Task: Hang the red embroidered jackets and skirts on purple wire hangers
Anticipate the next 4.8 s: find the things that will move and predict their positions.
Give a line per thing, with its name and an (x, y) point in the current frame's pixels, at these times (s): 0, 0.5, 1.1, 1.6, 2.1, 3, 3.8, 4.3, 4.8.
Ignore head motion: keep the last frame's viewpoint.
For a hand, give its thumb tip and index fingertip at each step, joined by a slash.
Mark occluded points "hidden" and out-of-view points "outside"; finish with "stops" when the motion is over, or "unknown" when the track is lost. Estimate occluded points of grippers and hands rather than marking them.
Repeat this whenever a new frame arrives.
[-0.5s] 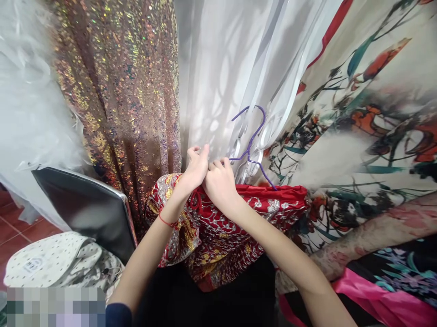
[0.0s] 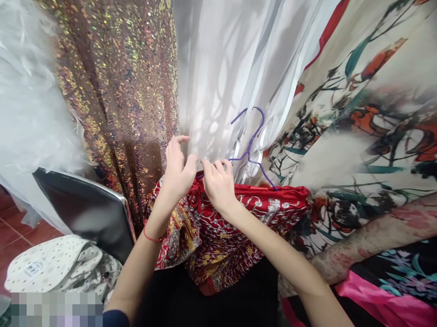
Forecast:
red and gold embroidered jacket: (179, 232) (181, 225) (187, 213) (183, 200) (171, 173) (187, 163) (265, 183) (247, 186) (214, 190)
red embroidered skirt: (236, 232) (234, 222) (244, 223) (244, 219) (231, 219) (233, 227) stops
left hand: (193, 153)/(189, 141) (207, 169)/(208, 174) (232, 157)/(227, 169) (211, 237)/(193, 227) (160, 182)/(160, 176) (171, 148)/(169, 151) (185, 159)/(178, 159) (176, 188)/(174, 192) (224, 211)/(216, 200)
right hand: (208, 169)/(201, 163) (234, 166)/(225, 161) (246, 187)/(257, 192) (265, 192)/(259, 197) (264, 191)/(259, 197) (271, 205)/(258, 204) (352, 200)/(366, 215) (304, 219)/(316, 224) (304, 213)/(312, 219)

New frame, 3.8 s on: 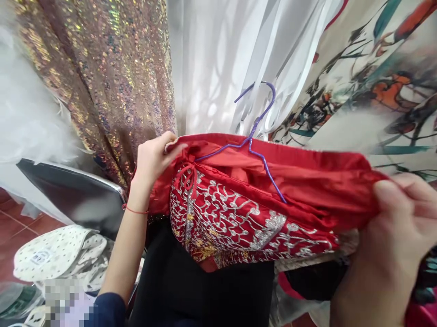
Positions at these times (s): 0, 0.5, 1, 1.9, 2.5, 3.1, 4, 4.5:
red and gold embroidered jacket: (273, 168) (250, 173) (213, 179) (243, 190) (249, 193) (227, 192) (228, 197) (244, 196)
purple wire hanger: (250, 137) (250, 137) (250, 137) (252, 128) (248, 131) (249, 137) stops
left hand: (182, 146)/(174, 147) (175, 177)/(172, 181) (226, 199)/(217, 188) (277, 161)/(268, 154) (272, 160)/(266, 156) (253, 179)/(269, 164) (226, 205)/(225, 207) (229, 197)/(224, 206)
right hand: (364, 184)/(378, 198) (307, 203)/(319, 208) (307, 198)/(314, 203) (318, 222)/(316, 210) (362, 246)/(345, 241) (238, 218)/(239, 219) (309, 231)/(285, 217) (341, 264)/(342, 275)

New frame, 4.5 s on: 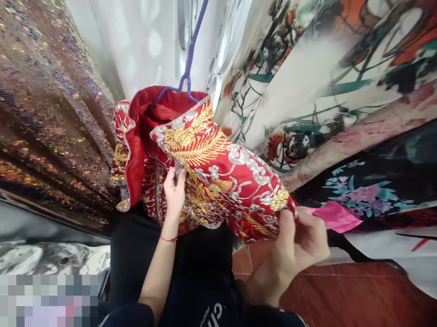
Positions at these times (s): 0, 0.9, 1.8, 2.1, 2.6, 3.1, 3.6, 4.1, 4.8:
red and gold embroidered jacket: (201, 163) (180, 161) (197, 177) (196, 174) (194, 159) (191, 149) (191, 150) (190, 154) (189, 149)
left hand: (183, 168)/(181, 178) (173, 190)/(173, 189) (141, 203)/(131, 208) (162, 208)/(161, 213) (196, 195)/(196, 197) (184, 202)/(184, 202) (188, 212)/(187, 208) (185, 216)/(187, 213) (195, 209)/(195, 205)
right hand: (281, 210)/(282, 218) (232, 174)/(249, 140) (143, 166)/(149, 169) (161, 156)/(158, 158) (205, 137)/(205, 130) (199, 134)/(202, 128) (197, 145)/(195, 132) (196, 209)/(194, 201) (203, 230)/(204, 228)

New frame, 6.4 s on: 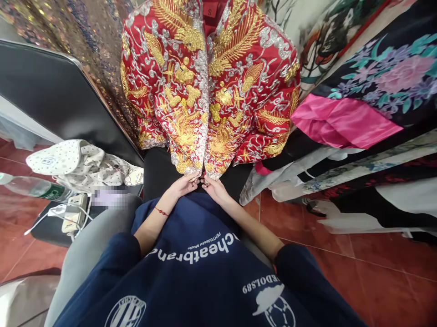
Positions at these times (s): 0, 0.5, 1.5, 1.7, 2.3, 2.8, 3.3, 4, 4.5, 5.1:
red and gold embroidered jacket: (208, 91) (208, 90) (206, 85) (207, 87) (207, 86) (204, 88) (206, 89) (206, 87) (207, 89) (202, 100)
left hand: (201, 173)/(198, 174) (202, 173)/(199, 177) (204, 173)/(199, 174) (201, 173)/(195, 175) (204, 174)/(199, 177) (194, 172)/(192, 168) (201, 175)/(202, 170) (197, 173)/(195, 167) (195, 178)/(187, 184) (190, 149)/(188, 147)
right hand: (203, 176)/(205, 174) (203, 178)/(205, 177) (204, 174)/(207, 172) (201, 175)/(203, 176) (205, 175)/(208, 175) (199, 193)/(194, 195) (202, 181)/(201, 182) (196, 168)/(201, 173) (202, 132)/(202, 136) (183, 132)/(184, 139)

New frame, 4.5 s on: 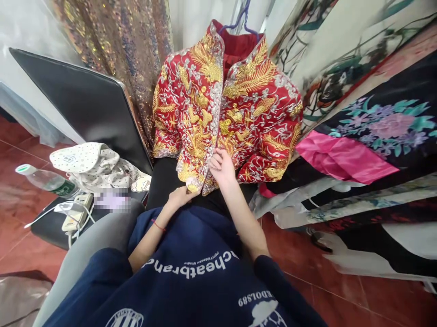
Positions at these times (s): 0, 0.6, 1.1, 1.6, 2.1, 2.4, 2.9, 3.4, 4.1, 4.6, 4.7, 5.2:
red and gold embroidered jacket: (224, 114) (218, 121) (220, 125) (220, 124) (214, 129) (214, 132) (217, 132) (210, 128) (208, 128) (210, 123) (211, 124) (214, 126)
left hand: (202, 190)/(193, 195) (200, 163)/(198, 160) (196, 158)/(194, 154) (201, 161)/(198, 155) (197, 97)/(206, 77) (199, 65)/(204, 65) (210, 56)/(196, 56) (205, 55)/(187, 71) (204, 57)/(187, 70) (204, 56)/(187, 69) (205, 56)/(187, 70) (206, 59)/(191, 75)
right hand: (215, 148)/(215, 152) (198, 146)/(198, 153) (197, 102)/(192, 106) (208, 85)/(206, 96) (221, 84)/(221, 94) (233, 73)/(235, 55) (244, 72)/(257, 60) (245, 69)/(249, 81) (244, 69)/(245, 80) (215, 90)/(213, 100) (214, 88)/(211, 97) (218, 91)/(214, 100)

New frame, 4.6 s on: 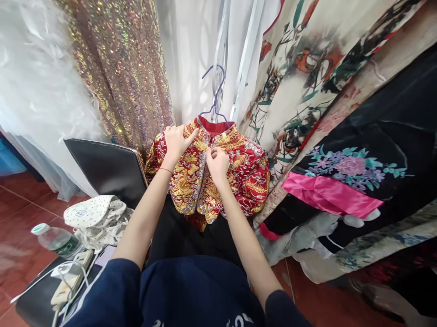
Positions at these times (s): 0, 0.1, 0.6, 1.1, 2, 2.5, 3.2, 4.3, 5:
red and gold embroidered jacket: (208, 173) (208, 173) (212, 174) (215, 173) (213, 173) (213, 173) (223, 178) (223, 181) (232, 192)
left hand: (198, 129)/(187, 137) (199, 130)/(187, 137) (199, 131)/(190, 140) (201, 132)/(191, 139) (200, 132)/(190, 139) (200, 136)/(192, 131) (175, 143)/(177, 127) (174, 117)/(171, 108) (188, 143)/(180, 140)
right hand: (209, 149)/(208, 155) (207, 147)/(206, 153) (211, 149)/(209, 155) (202, 192)/(204, 193) (199, 176)/(198, 180) (227, 131)/(227, 129) (226, 132)/(225, 129) (226, 134)/(224, 132) (234, 144)/(234, 147)

